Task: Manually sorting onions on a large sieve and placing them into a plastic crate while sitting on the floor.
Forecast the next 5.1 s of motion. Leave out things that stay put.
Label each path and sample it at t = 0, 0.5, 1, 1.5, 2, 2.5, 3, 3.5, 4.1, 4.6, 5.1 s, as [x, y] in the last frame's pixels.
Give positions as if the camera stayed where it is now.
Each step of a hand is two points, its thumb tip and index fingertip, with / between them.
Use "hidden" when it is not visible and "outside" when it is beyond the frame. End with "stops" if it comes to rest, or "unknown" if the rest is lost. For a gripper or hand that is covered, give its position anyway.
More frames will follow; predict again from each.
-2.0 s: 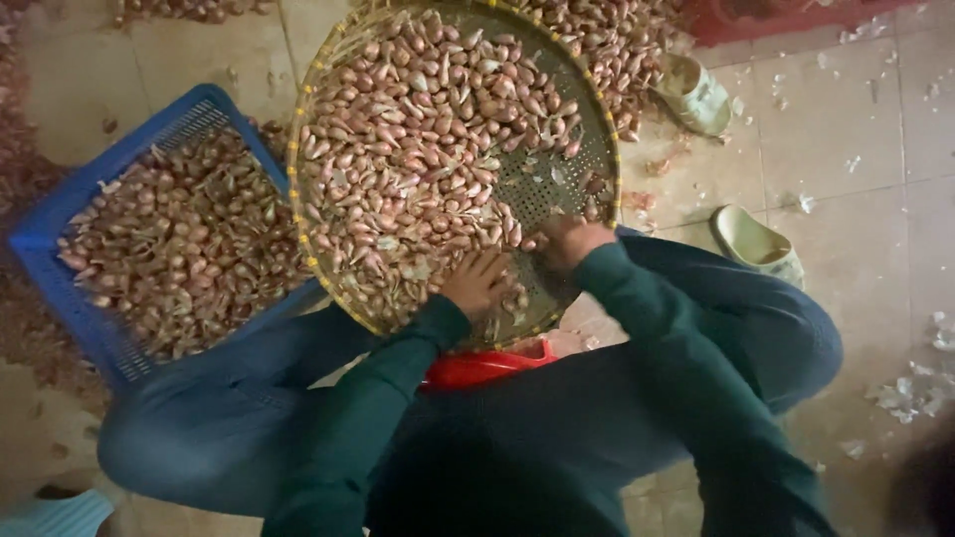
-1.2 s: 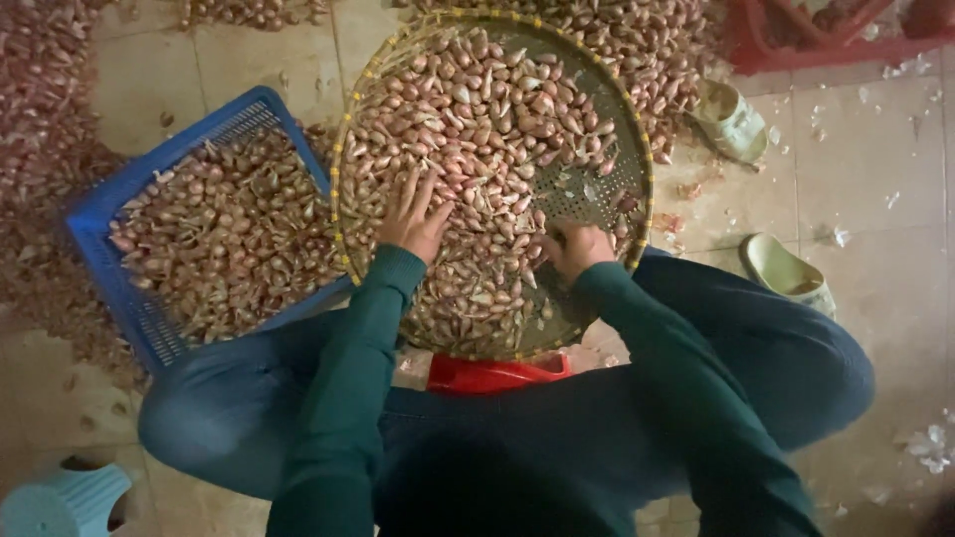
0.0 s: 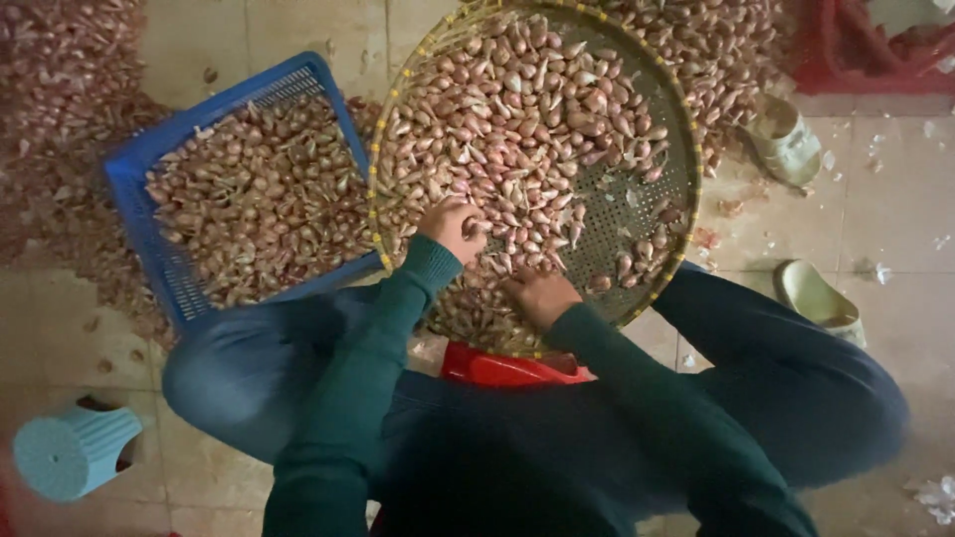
handful of small shallots: [472, 228] [447, 275] [478, 267] [425, 227] [447, 243] [456, 242] [514, 256] [479, 235] [542, 149] [563, 135] [541, 160]
handful of small shallots: [530, 286] [529, 269] [582, 234] [505, 263] [523, 247] [557, 225] [542, 221] [543, 217] [657, 186] [646, 185] [611, 160]
left hand: [478, 231]/[478, 219] [450, 280]/[459, 267] [484, 277]/[478, 275] [437, 218]/[434, 220] [461, 242]/[461, 233] [472, 245]/[474, 235] [517, 244]/[513, 256] [495, 229]/[495, 224] [563, 147]/[559, 137] [565, 159]/[561, 146] [548, 178]/[539, 171]
right hand: [518, 296]/[517, 287] [521, 289]/[519, 266] [569, 216]/[576, 214] [485, 274]/[479, 251] [507, 242]/[496, 233] [540, 208]/[540, 211] [527, 222]/[520, 201] [524, 218]/[528, 207] [647, 169]/[655, 165] [627, 179]/[637, 169] [597, 159]/[598, 144]

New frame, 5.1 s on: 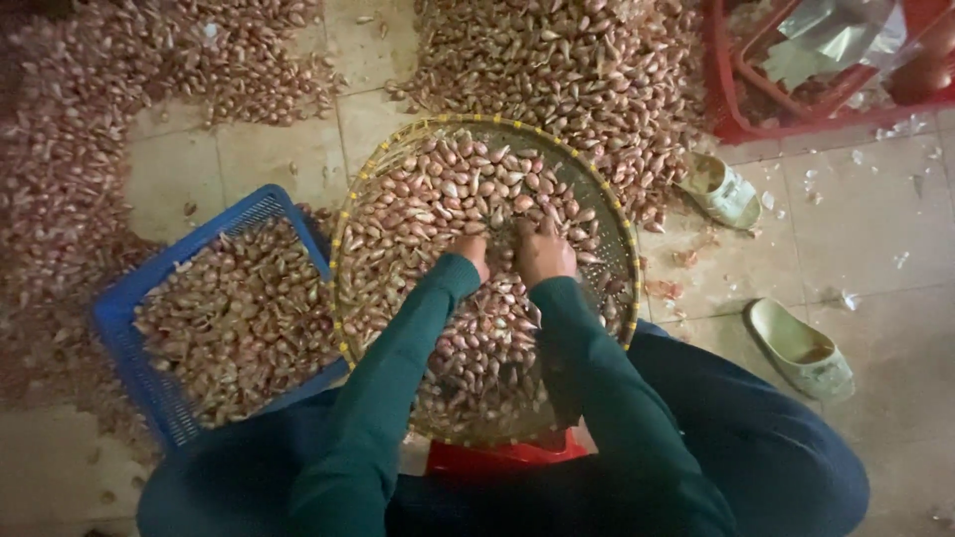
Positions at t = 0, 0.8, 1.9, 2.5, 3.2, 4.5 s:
handful of small shallots: [476, 248] [512, 217] [310, 317] [199, 324] hidden hidden
handful of small shallots: [534, 243] [593, 228] [543, 246] [358, 318] hidden hidden
left hand: [485, 264]/[476, 257] [512, 214]/[510, 231] [327, 327]/[336, 317] [215, 331]/[194, 303] [519, 232]/[510, 231] [445, 283]/[446, 276]
right hand: [521, 244]/[521, 230] [573, 219]/[577, 208] [525, 252]/[527, 227] [347, 323]/[347, 294] [533, 296]/[539, 275] [518, 269]/[521, 253]

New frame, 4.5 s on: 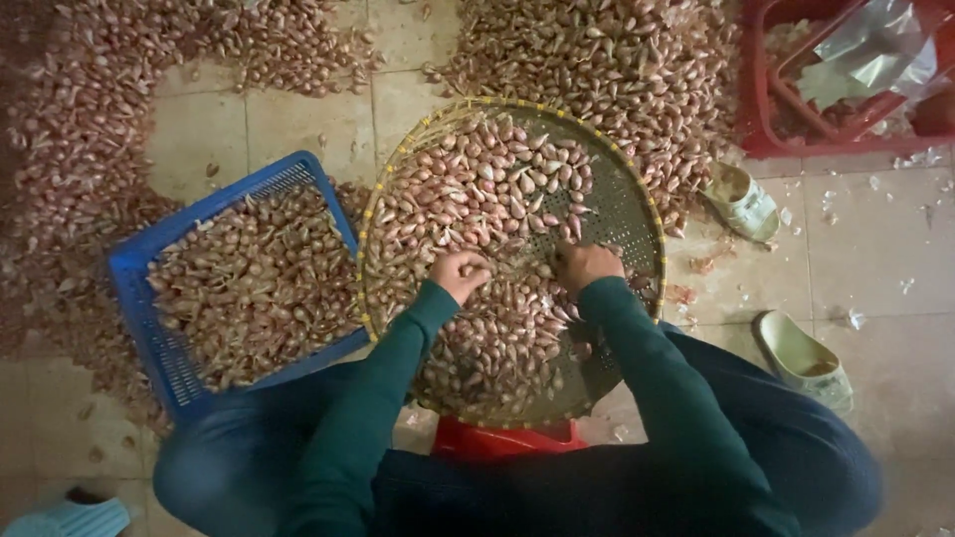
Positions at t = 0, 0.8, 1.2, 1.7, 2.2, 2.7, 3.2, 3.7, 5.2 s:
handful of small shallots: [472, 270] [517, 252] [492, 284] [462, 272] [443, 264] [450, 265] [467, 259] [509, 233] hidden
handful of small shallots: [573, 261] [564, 240] [538, 244] [508, 192] [535, 222] [552, 242] [575, 227] [534, 204] hidden
left hand: [485, 273]/[486, 266] [522, 252]/[516, 255] [502, 289]/[489, 305] [473, 269]/[471, 266] [454, 264]/[458, 254] [469, 259]/[465, 260] [479, 259]/[485, 255] [509, 245]/[504, 250] [340, 280]/[318, 247]
right hand: [560, 266]/[563, 251] [548, 239]/[560, 219] [524, 249]/[529, 236] [495, 196]/[489, 176] [526, 224]/[526, 211] [537, 225]/[533, 227] [567, 206]/[565, 196] [527, 208]/[534, 205] [411, 259]/[405, 209]

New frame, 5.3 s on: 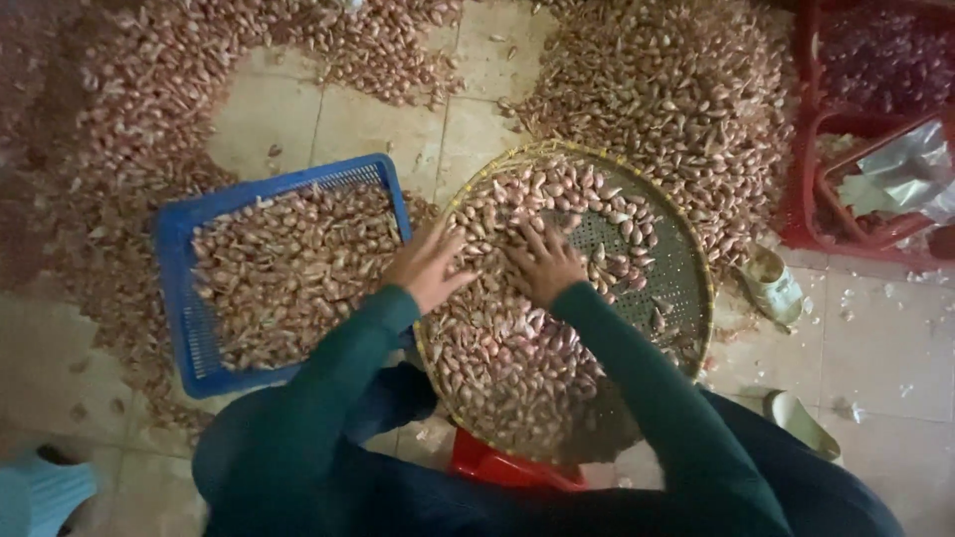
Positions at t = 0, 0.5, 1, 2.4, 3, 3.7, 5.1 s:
handful of small shallots: hidden hidden hidden [490, 252] [480, 268] [525, 271] [516, 269]
handful of small shallots: hidden hidden [563, 225] [629, 262] [565, 265] [620, 266] [602, 310]
left hand: [473, 275]/[460, 234] [567, 395]/[574, 338] [512, 313]/[510, 301] [504, 250]/[501, 246] [489, 265]/[497, 261] [534, 283]/[533, 275] [521, 267]/[532, 267]
right hand: [507, 283]/[503, 242] [570, 287]/[571, 280] [550, 224]/[548, 210] [632, 237]/[632, 246] [560, 273]/[559, 257] [610, 266]/[608, 253] [588, 312]/[594, 311]

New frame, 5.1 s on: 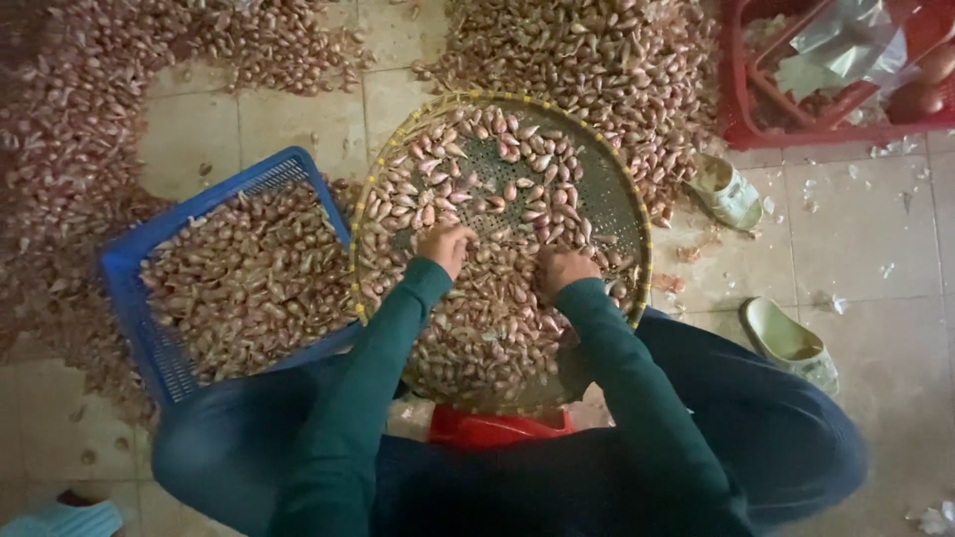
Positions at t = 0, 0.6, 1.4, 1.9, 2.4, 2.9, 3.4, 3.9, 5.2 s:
handful of small shallots: [457, 242] [477, 244] [529, 263] [475, 276] [220, 286] hidden hidden hidden hidden
handful of small shallots: [552, 267] [631, 249] [573, 287] [560, 283] [273, 291] hidden hidden hidden hidden
handful of small shallots: hidden hidden hidden hidden hidden hidden hidden [386, 288] [423, 316]
handful of small shallots: hidden hidden hidden hidden hidden hidden hidden [512, 290] [446, 142]
left hand: [462, 239]/[474, 236] [483, 237]/[483, 240] [532, 266]/[527, 265] [482, 272]/[487, 271] [231, 290]/[221, 282] [423, 321]/[432, 295] [438, 345]/[433, 331] [402, 290]/[398, 285] [432, 314]/[436, 315]
right hand: [537, 272]/[546, 270] [623, 233]/[624, 228] [570, 287]/[573, 285] [559, 259]/[553, 259] [288, 259]/[285, 260] [513, 339]/[500, 307] [513, 295]/[516, 284] [505, 302]/[499, 283] [435, 151]/[429, 135]

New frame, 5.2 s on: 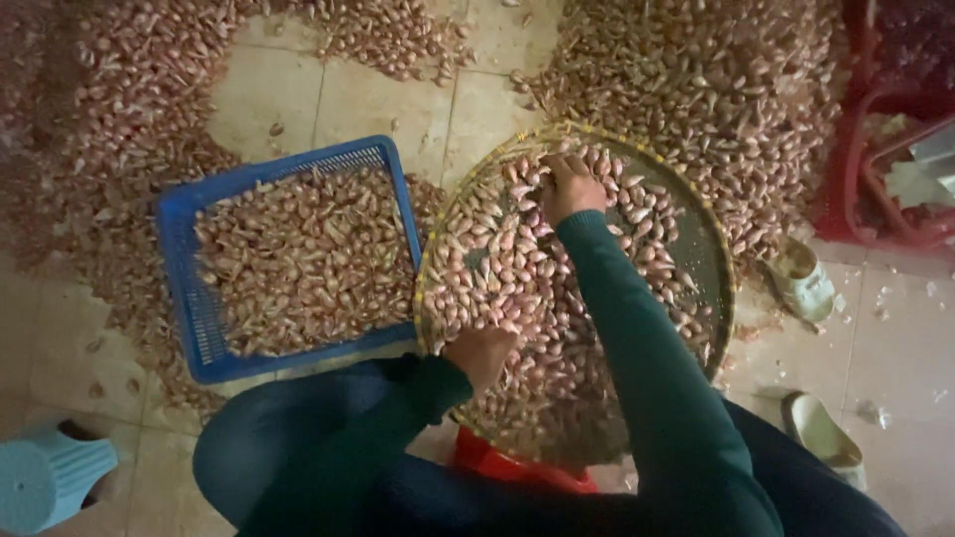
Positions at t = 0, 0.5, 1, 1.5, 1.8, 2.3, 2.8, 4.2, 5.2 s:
handful of small shallots: [498, 348] [495, 334] [493, 337] [493, 341] [491, 335] [502, 181] [376, 256] hidden hidden
handful of small shallots: [560, 179] [575, 194] [523, 188] [510, 184] [552, 191] [607, 197] [414, 278] hidden hidden
left hand: [510, 349]/[511, 350] [497, 348]/[510, 341] [495, 348]/[507, 343] [504, 356]/[509, 348] [493, 343]/[506, 338] [516, 184]/[509, 173] [389, 262]/[378, 255] [558, 322]/[562, 306] [474, 319]/[485, 305]
right hand: [547, 186]/[545, 168] [562, 206]/[570, 189] [521, 202]/[518, 173] [498, 192]/[496, 167] [543, 202]/[542, 183] [587, 198]/[594, 180] [399, 293]/[405, 263] [636, 324]/[640, 304] [554, 401]/[540, 353]

